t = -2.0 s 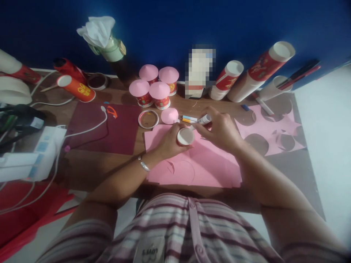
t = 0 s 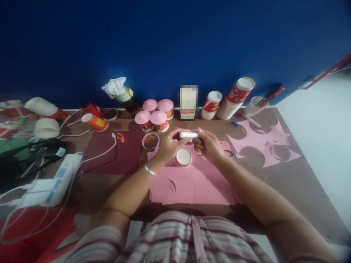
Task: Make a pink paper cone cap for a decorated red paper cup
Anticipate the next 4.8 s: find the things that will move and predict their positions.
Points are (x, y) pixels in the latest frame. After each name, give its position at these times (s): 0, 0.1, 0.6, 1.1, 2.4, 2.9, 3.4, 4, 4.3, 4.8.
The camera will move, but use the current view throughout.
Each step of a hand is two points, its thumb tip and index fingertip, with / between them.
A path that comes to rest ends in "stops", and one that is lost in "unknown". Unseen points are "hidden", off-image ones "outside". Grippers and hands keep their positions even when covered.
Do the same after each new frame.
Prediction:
white glue tube: (189, 135) (188, 134) (186, 133) (186, 134) (191, 130) (187, 134) (185, 135) (195, 138) (195, 143) (195, 143)
left hand: (192, 138)/(189, 133) (192, 138)/(188, 134) (190, 136)/(185, 132) (190, 137)/(186, 133) (178, 140)/(177, 137) (177, 133)/(174, 132) (179, 136)/(175, 134) (172, 139)/(173, 140) (169, 145)/(171, 144) (168, 144)/(172, 135)
right hand: (197, 128)/(192, 134) (197, 129)/(191, 130) (197, 132)/(197, 134) (196, 133)/(196, 134) (198, 132)/(201, 132) (194, 137)/(197, 136) (192, 139)/(194, 137) (199, 145)/(201, 147) (201, 144)/(201, 145) (196, 145)/(194, 144)

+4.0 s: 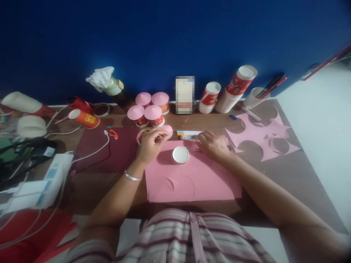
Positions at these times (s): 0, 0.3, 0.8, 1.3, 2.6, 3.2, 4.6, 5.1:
pink paper cone: (167, 131) (167, 131) (167, 131) (170, 132) (177, 130) (182, 148) (182, 153) (183, 154)
left hand: (168, 136)/(169, 136) (164, 141)/(166, 140) (164, 140)/(168, 130) (163, 137)/(168, 133) (170, 135)/(180, 118) (175, 154)/(167, 159) stops
right hand: (197, 140)/(199, 143) (199, 139)/(198, 141) (193, 141)/(191, 140) (195, 142)/(192, 142) (175, 129)/(181, 132) (190, 150)/(196, 155) (187, 157)/(194, 161) (187, 154)/(194, 160)

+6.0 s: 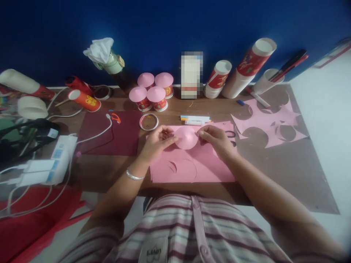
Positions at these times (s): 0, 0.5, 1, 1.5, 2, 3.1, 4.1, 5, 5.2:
left hand: (178, 137)/(173, 132) (188, 147)/(186, 127) (188, 147)/(187, 127) (189, 148)/(189, 125) (176, 130)/(174, 137) (182, 132)/(176, 140) (181, 138)/(174, 141) (185, 143)/(176, 146) (184, 143)/(175, 146)
right hand: (198, 132)/(199, 136) (187, 143)/(183, 127) (187, 143)/(183, 128) (188, 142)/(184, 125) (185, 145)/(183, 125) (195, 129)/(192, 120) (191, 140)/(188, 124) (182, 148)/(187, 118) (182, 148)/(188, 118)

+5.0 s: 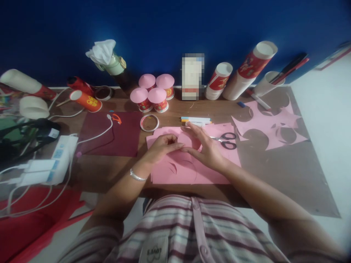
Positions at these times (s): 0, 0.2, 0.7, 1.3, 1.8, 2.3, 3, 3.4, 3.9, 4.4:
left hand: (185, 144)/(176, 147) (184, 145)/(175, 147) (182, 140)/(176, 146) (184, 131)/(179, 140) (186, 129)/(185, 135) (182, 132)/(180, 114) (197, 152)/(198, 120) (205, 150)/(209, 124) (204, 148)/(210, 130) (201, 147)/(203, 123)
right hand: (182, 149)/(187, 120) (182, 149)/(188, 120) (183, 150)/(192, 119) (183, 149)/(191, 119) (183, 149)/(190, 121) (202, 141)/(211, 112) (197, 142)/(202, 117) (210, 134)/(216, 115) (212, 132)/(215, 117) (200, 136)/(200, 121)

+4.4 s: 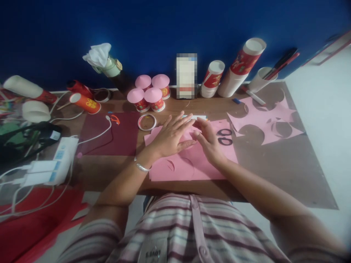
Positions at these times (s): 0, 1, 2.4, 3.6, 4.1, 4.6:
red paper cup with white base: hidden hidden hidden (184, 149) (184, 147) (164, 127)
pink paper cone: (187, 137) (184, 138) (184, 138) (185, 139) (185, 137) (161, 118)
white tape roll: (147, 122) (147, 122) (147, 122) (146, 123) (142, 137) (145, 144)
left hand: (196, 144)/(197, 120) (175, 129)/(176, 128) (181, 127)/(180, 123) (150, 128)/(149, 131) (148, 140)/(148, 144) (158, 132)/(151, 120)
right hand: (194, 132)/(195, 118) (192, 127)/(193, 121) (192, 150)/(189, 124) (183, 150)/(184, 133) (180, 148)/(183, 130) (159, 129)/(162, 113)

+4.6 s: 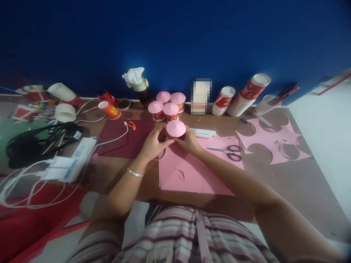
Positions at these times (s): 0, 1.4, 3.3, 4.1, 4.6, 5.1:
red paper cup with white base: (177, 137) (166, 131) hidden (165, 127) stops
pink paper cone: (176, 129) (165, 123) hidden (161, 120) stops
left hand: (173, 141)/(167, 130) (165, 134)/(162, 127) unknown
right hand: (173, 138)/(177, 125) (173, 137)/(162, 130) (192, 155)/(189, 154) (200, 158)/(196, 157) (214, 148)/(211, 146) (218, 146)/(215, 145)

